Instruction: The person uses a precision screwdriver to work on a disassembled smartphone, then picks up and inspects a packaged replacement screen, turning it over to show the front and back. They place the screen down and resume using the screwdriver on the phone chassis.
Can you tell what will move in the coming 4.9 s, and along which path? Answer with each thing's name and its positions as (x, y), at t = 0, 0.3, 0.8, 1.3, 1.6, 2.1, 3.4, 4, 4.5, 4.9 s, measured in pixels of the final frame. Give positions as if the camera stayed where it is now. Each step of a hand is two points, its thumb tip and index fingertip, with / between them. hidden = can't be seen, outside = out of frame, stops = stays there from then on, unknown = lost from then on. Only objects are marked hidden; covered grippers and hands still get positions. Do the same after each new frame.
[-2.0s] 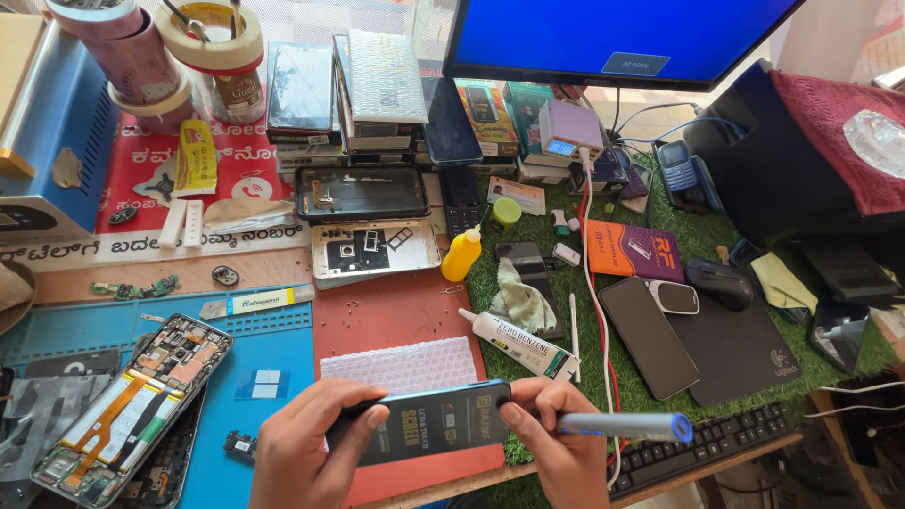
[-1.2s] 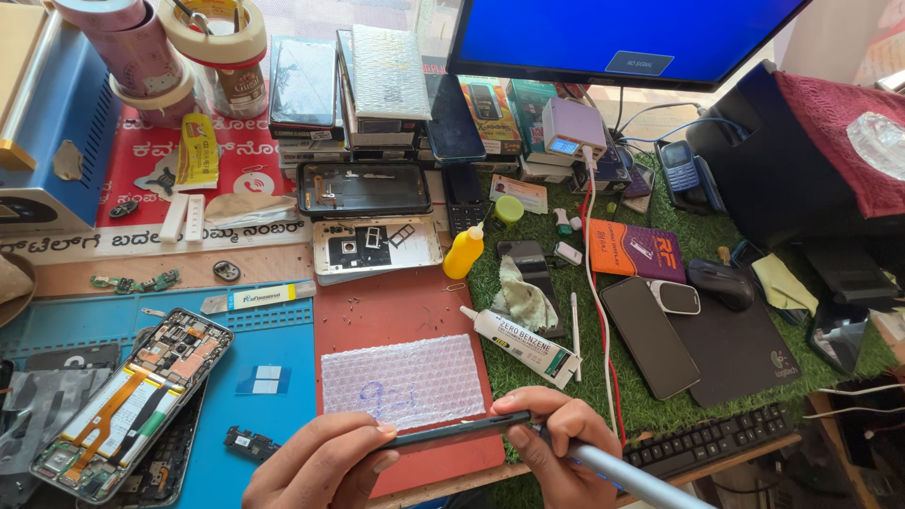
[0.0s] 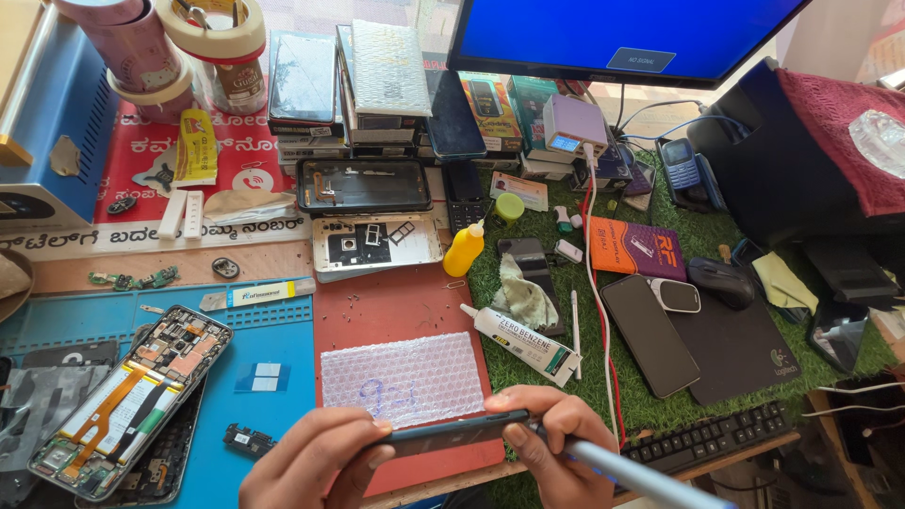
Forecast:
smartphone with printed screen film and exposed battery: (436, 436) (425, 409) (438, 415) (440, 414) (441, 413) (437, 423) (447, 417) (457, 430) (468, 411) (470, 410)
silver and blue precision screwdriver: (643, 478) (622, 450) (609, 429) (601, 408) (593, 400) (544, 378) (546, 379) (532, 368) (517, 359) (507, 361)
left hand: (387, 446)/(373, 428) (359, 411)/(364, 396) (382, 433)/(388, 422) (388, 436)/(394, 425) (395, 437)/(397, 428) (420, 444)/(408, 431) (433, 451)/(421, 400) (432, 473)/(438, 411) (422, 425)/(436, 396) (421, 411)/(438, 390)
right hand: (515, 425)/(555, 445) (504, 449)/(541, 441) (488, 420)/(528, 430) (488, 416)/(525, 423) (494, 405)/(522, 418) (491, 394)/(503, 402) (504, 403)/(497, 404) (509, 411)/(440, 369) (512, 388)/(438, 359) (507, 385)/(427, 366)

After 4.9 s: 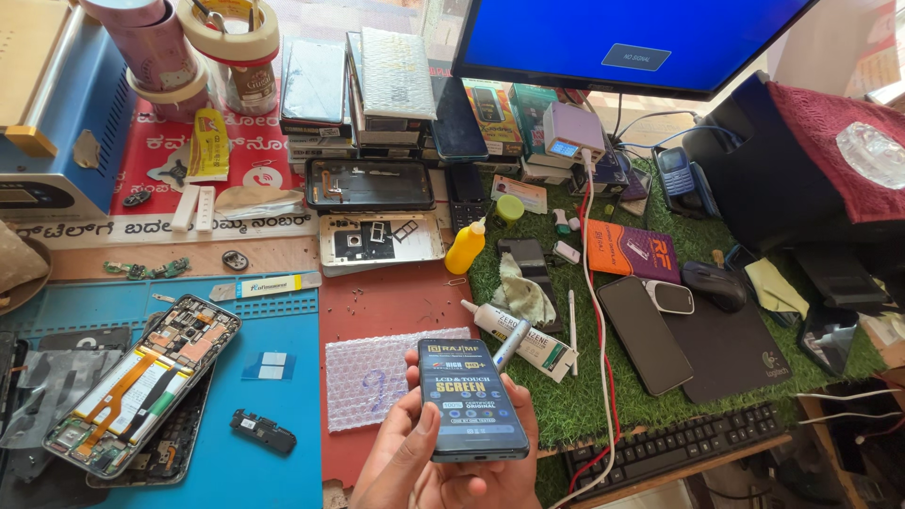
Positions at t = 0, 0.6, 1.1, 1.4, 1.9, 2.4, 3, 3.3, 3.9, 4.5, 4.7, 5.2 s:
smartphone with printed screen film and exposed battery: (470, 397) (481, 412) (471, 401) (471, 398) (461, 394) (472, 398) (488, 402) (489, 402) (481, 405) (436, 415) stops
silver and blue precision screwdriver: (506, 351) (506, 347) (505, 344) (503, 341) (525, 347) (561, 374) (567, 373) (568, 373) (571, 378) (622, 486) (614, 469) (610, 448)
left hand: (422, 396)/(438, 379) (453, 482)/(453, 393) (409, 411)/(442, 382) (406, 408)/(440, 382) (456, 454)/(429, 376) (491, 482)/(460, 395) (472, 481)/(481, 424) (470, 483)/(479, 426) (466, 480)/(460, 418) (420, 472)/(422, 397) (420, 470)/(423, 399) (426, 463)/(430, 392)
right hand: (506, 373)/(429, 354) (534, 398)/(436, 348) (519, 380)/(440, 351) (516, 375)/(438, 349) (510, 378)/(465, 363) (497, 389)/(518, 394) (504, 390)/(518, 398) (508, 388)/(520, 398) (509, 396)/(527, 398) (452, 485)/(515, 468) (458, 472)/(517, 460) (476, 451)/(515, 450)

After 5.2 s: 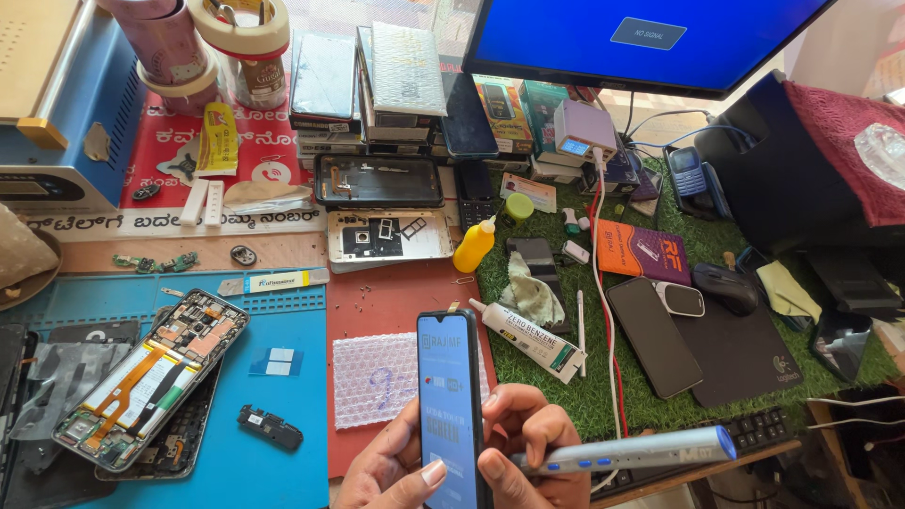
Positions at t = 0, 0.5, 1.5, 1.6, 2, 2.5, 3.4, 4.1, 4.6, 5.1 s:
smartphone with printed screen film and exposed battery: (451, 413) (439, 397) (420, 413) (426, 408) (426, 405) (432, 380) (407, 380) (411, 383) (414, 400) (417, 392)
silver and blue precision screwdriver: (622, 454) (619, 467) (561, 497) (580, 491) (583, 423) (537, 473) (431, 478) (610, 356) (592, 358) (570, 307)
left hand: (435, 465)/(439, 393) (437, 469)/(412, 380) (470, 470)/(399, 383) (463, 465)/(396, 382) (448, 460)/(401, 371) (366, 385)/(391, 348) (377, 432)/(358, 333) (414, 428)/(396, 323) (414, 453)/(412, 349) (423, 442)/(407, 352)
right hand: (486, 454)/(525, 453) (496, 429)/(526, 448) (477, 449)/(502, 466) (480, 444)/(505, 459) (479, 433)/(512, 442) (488, 401)/(526, 426) (440, 450)/(474, 430) (609, 379)/(577, 361) (592, 358)/(576, 350) (550, 308)/(549, 300)

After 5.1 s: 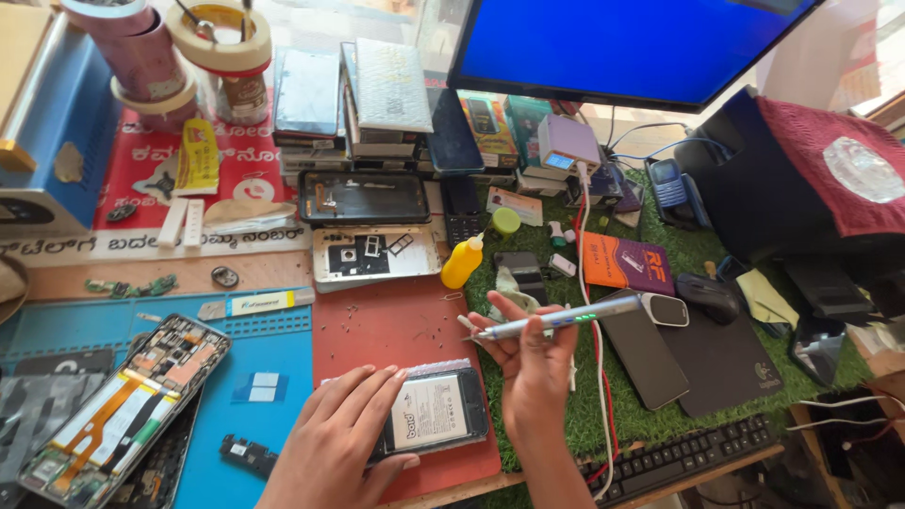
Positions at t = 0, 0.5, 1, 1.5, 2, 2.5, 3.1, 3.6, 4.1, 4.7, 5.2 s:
silver and blue precision screwdriver: (557, 320) (726, 293) (744, 282) (774, 316) (554, 339) (532, 333) (534, 335) (548, 342) stops
black computer mouse: (708, 297) (708, 297) (708, 294) (731, 335) (730, 345) stops
left hand: (413, 460)/(395, 369) (414, 450)/(392, 376) (414, 456)/(387, 376) (410, 450)/(384, 372) (413, 456)/(388, 375) (414, 458)/(387, 374) (412, 436)/(383, 367) (423, 357)/(418, 359) (393, 311)/(386, 291) (437, 357)/(439, 348) (432, 355)/(434, 346)
right hand: (537, 320)/(537, 313) (683, 323)/(670, 330) (696, 315)/(723, 292) (727, 334)/(759, 346) (550, 330)/(521, 340) (492, 330)/(493, 329) (497, 334)/(496, 333) (512, 338)/(509, 335) (518, 337)/(514, 335) stops

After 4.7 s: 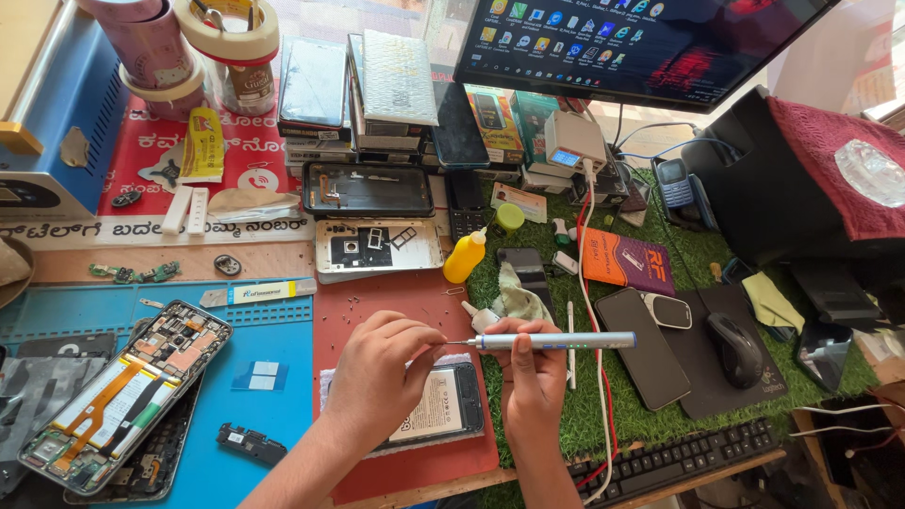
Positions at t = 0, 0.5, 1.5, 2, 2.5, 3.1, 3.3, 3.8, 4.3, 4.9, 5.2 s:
silver and blue precision screwdriver: (549, 341) (545, 340) (556, 345) (552, 348) (539, 347) (512, 332) (516, 331) (517, 337) (506, 335) (502, 331) (529, 319)
left hand: (436, 352)/(438, 343) (432, 349)/(434, 341) (437, 356)/(433, 335) (452, 446)/(449, 397) (443, 445)/(443, 398) (448, 447)/(443, 398) (445, 451)/(442, 400) (448, 446)/(444, 398) (449, 447)/(444, 398) (439, 448)/(445, 393) (439, 444)/(431, 387)
right hand: (522, 339)/(519, 331) (518, 338)/(514, 330) (523, 343)/(519, 330) (505, 355)/(507, 336) (490, 353)/(496, 335) (467, 352)/(477, 346) (479, 347)/(479, 347) (472, 348)/(481, 322) (465, 350)/(473, 327) (462, 348)/(471, 326) (482, 334)/(488, 301)

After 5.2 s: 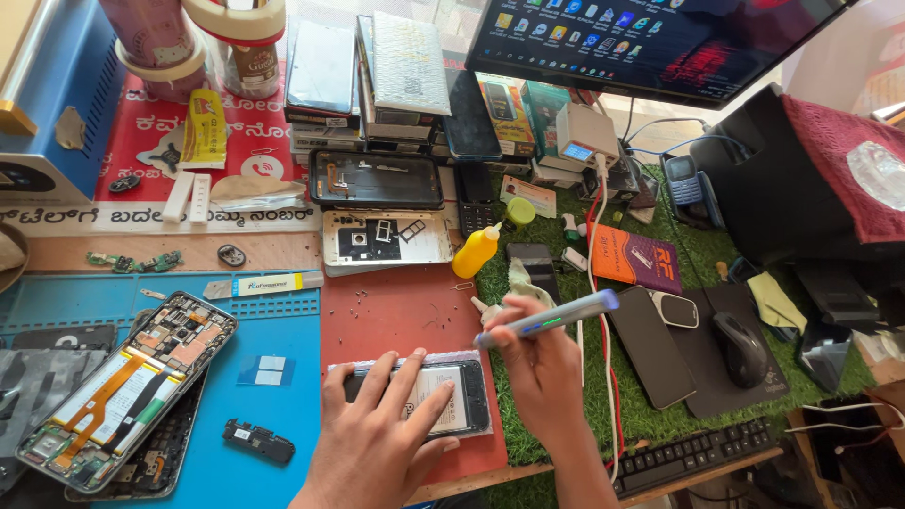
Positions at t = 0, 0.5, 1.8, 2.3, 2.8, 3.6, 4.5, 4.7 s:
silver and blue precision screwdriver: (546, 320) (521, 299) (583, 370) (544, 345) (538, 338) (561, 329) (571, 341) (590, 389)
right hand: (498, 334)/(504, 300) (481, 309)/(487, 282) (548, 368)/(546, 350) (497, 355)/(504, 346) (493, 354)/(501, 344) (512, 339)/(507, 330) (535, 341)/(524, 332) (569, 386)/(554, 379)

